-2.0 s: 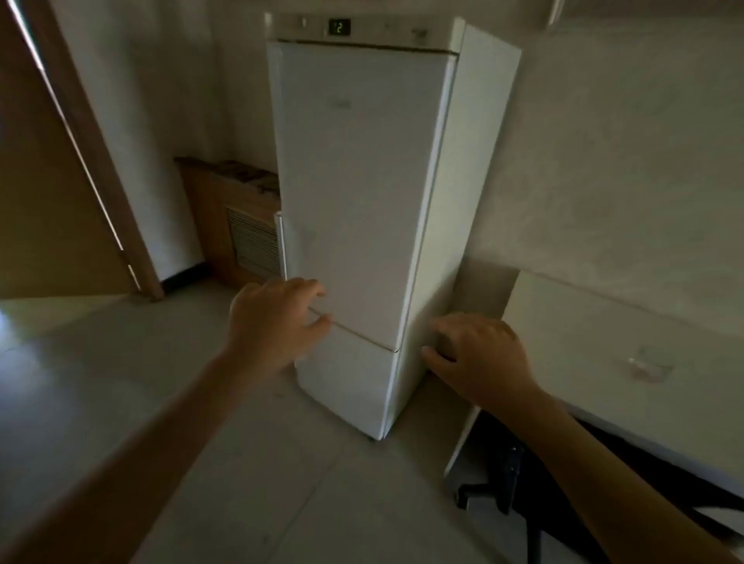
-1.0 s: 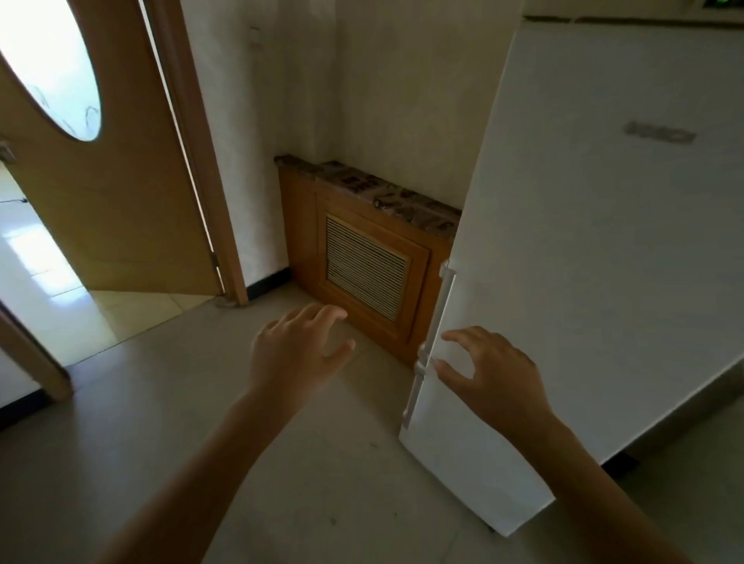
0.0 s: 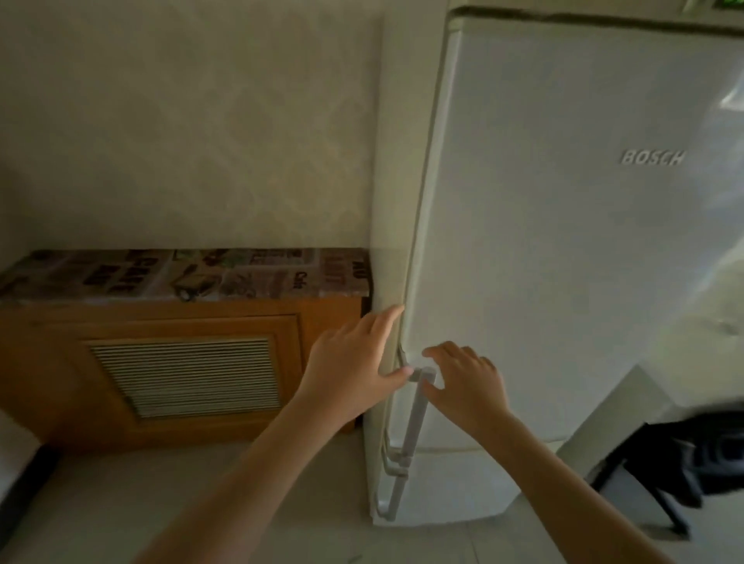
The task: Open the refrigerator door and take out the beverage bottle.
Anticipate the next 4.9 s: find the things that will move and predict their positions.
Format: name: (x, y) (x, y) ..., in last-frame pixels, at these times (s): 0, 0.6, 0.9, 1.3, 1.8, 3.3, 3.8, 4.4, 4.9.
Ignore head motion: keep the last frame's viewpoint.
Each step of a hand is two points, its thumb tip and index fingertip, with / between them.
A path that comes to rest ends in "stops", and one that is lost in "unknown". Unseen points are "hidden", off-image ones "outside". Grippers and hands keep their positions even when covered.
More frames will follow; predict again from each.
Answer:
white upper refrigerator door: (546, 244) (546, 244) (559, 266) (561, 269) (577, 294) outside outside outside (720, 434)
left hand: (420, 360)/(402, 292) (423, 292)/(417, 233) (424, 291)/(419, 238) (426, 292)/(422, 240) (442, 327)/(444, 265) outside/(738, 541) outside outside outside
right hand: (421, 375)/(422, 351) (392, 343)/(410, 346) (398, 348)/(409, 350) (408, 357)/(410, 358) (408, 382)/(430, 379) outside unknown

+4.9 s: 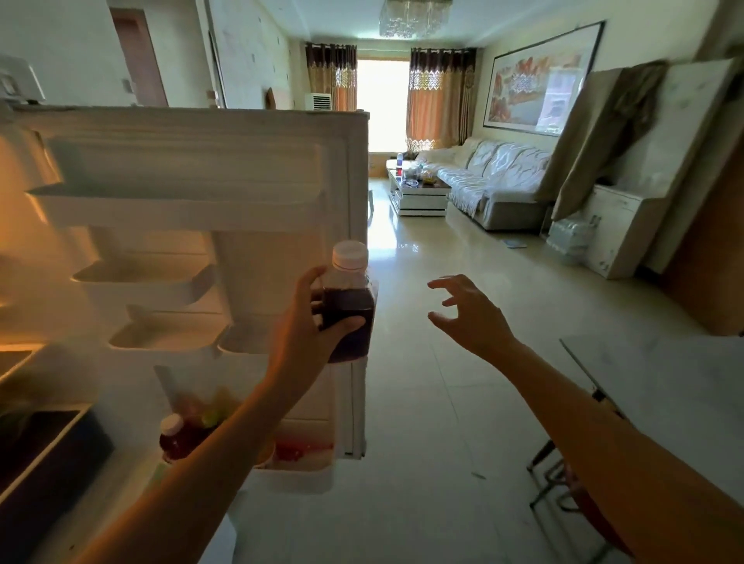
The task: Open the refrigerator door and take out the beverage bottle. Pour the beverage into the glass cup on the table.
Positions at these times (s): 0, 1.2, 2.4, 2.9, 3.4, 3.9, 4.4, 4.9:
clear bottle of dark red drink: (346, 312) (453, 275) (303, 229) (249, 233) (208, 244) (199, 238) (213, 233) (210, 232)
white bottle cap: (350, 254) (453, 243) (299, 207) (244, 209) (200, 219) (185, 212) (201, 202) (198, 202)
left hand: (358, 320)/(329, 272) (461, 279)/(437, 254) (314, 226)/(294, 217) (259, 227)/(242, 218) (218, 234)/(197, 230) (205, 227)/(183, 226) (219, 225)/(199, 222) (216, 221)/(196, 219)
right hand: (428, 315)/(429, 285) (503, 281)/(497, 270) (329, 215)/(322, 214) (263, 211)/(255, 212) (207, 205)/(197, 208) (176, 217)/(181, 217) (198, 209)/(196, 210) (193, 207)/(193, 209)

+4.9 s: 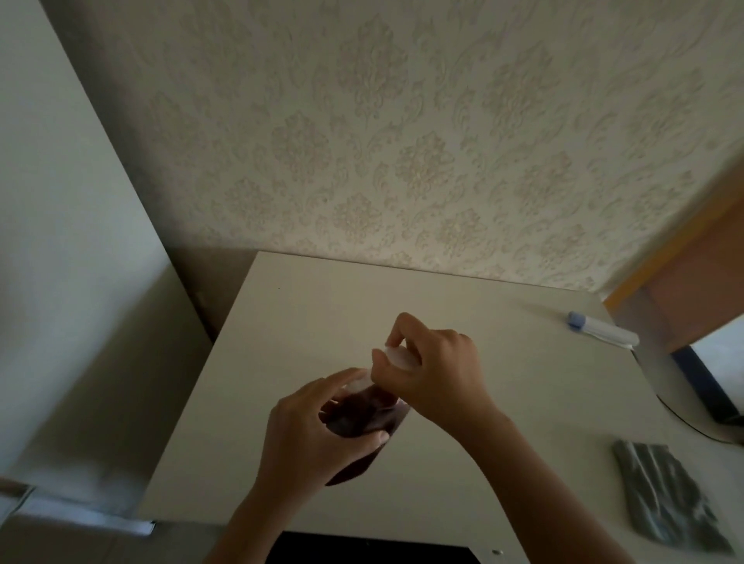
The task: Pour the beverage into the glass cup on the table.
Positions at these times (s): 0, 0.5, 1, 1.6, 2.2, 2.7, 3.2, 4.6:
clear bottle of dark red drink: (363, 422) (363, 442) (361, 441) (357, 431) (346, 421) (337, 408) (352, 375) (353, 390)
white bottle cap: (399, 359) (390, 381) (399, 384) (437, 446) hidden hidden (426, 439) (426, 439)
small clear glass cup: (392, 396) (392, 396) (392, 396) (392, 396) (394, 384) (391, 385) (404, 367) (401, 377)
left hand: (388, 439)/(367, 372) (377, 458)/(366, 388) (376, 466)/(366, 388) (366, 454)/(361, 400) (356, 443)/(347, 389) (350, 429)/(338, 381) (355, 397)/(356, 346) (356, 409)/(364, 356)
right hand: (371, 350)/(389, 349) (369, 387)/(357, 349) (370, 394)/(362, 357) (418, 458)/(430, 425) (383, 408)/(409, 358) (386, 405)/(397, 362) (394, 393)/(410, 344) (390, 401)/(406, 349)

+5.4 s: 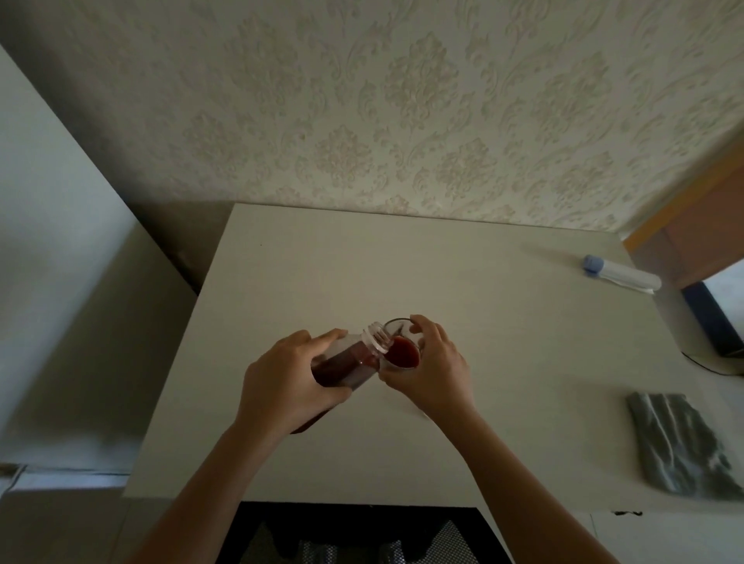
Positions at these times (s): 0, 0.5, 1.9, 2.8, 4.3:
clear bottle of dark red drink: (338, 369) (330, 388) (330, 394) (340, 387) (331, 507)
white bottle cap: hidden hidden (434, 407) (423, 384) (368, 480)
small clear glass cup: (401, 347) (411, 359) (407, 375) stops
left hand: (351, 390)/(343, 326) (342, 406)/(327, 361) (340, 410)/(321, 371) (352, 409)/(331, 366) (356, 547)/(335, 439)
right hand: (377, 366)/(410, 316) (390, 378)/(424, 336) (426, 420)/(434, 391) (412, 399)/(425, 373) (376, 489)/(332, 428)

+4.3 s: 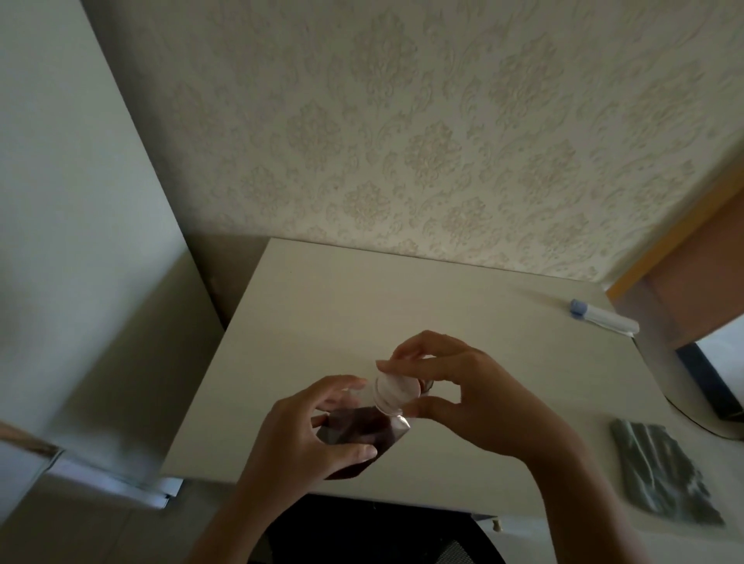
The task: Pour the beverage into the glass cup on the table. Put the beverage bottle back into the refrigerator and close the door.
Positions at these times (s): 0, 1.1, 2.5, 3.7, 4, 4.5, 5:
clear bottle of dark red drink: (363, 433) (320, 439) (301, 398) outside hidden hidden hidden
white bottle cap: (396, 387) (355, 371) (339, 343) outside hidden hidden hidden
left hand: (380, 459)/(366, 387) (342, 454)/(329, 383) (327, 414)/(306, 358) outside unknown
right hand: (399, 407)/(372, 361) (326, 373)/(347, 359) (322, 332)/(328, 320) outside unknown

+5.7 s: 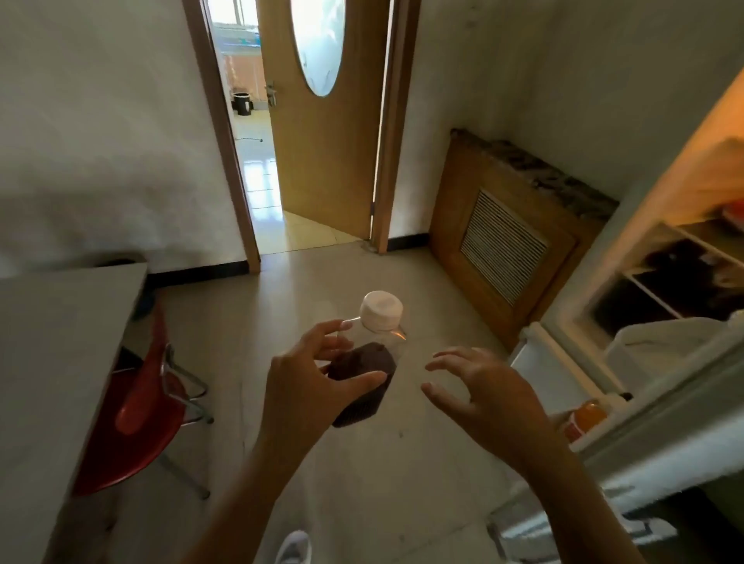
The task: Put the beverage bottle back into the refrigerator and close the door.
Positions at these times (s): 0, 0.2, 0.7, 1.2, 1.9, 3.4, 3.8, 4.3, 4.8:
white upper refrigerator door: (665, 424) (665, 424) (665, 424) (665, 424) (665, 424) (665, 424) outside outside (725, 241)
clear bottle of dark red drink: (363, 367) (368, 301) (466, 244) (585, 227) (657, 225) (720, 332) (720, 332) (720, 332) hidden
white bottle cap: (381, 309) (388, 249) (493, 208) (621, 195) (721, 188) outside outside outside hidden
left hand: (383, 375)/(352, 319) (380, 303)/(365, 260) (470, 247)/(473, 216) (579, 223)/(605, 203) (644, 209)/(707, 199) (642, 273)/outside (646, 299)/outside (633, 180)/(687, 151) (605, 149)/(651, 114)
right hand: (417, 385)/(420, 364) (413, 316)/(422, 310) (499, 267)/(510, 263) (587, 247)/(600, 262) (598, 246)/(618, 263) (627, 326)/(672, 338) (602, 361)/(741, 391) (559, 276)/(602, 300) (533, 250)/(594, 245)

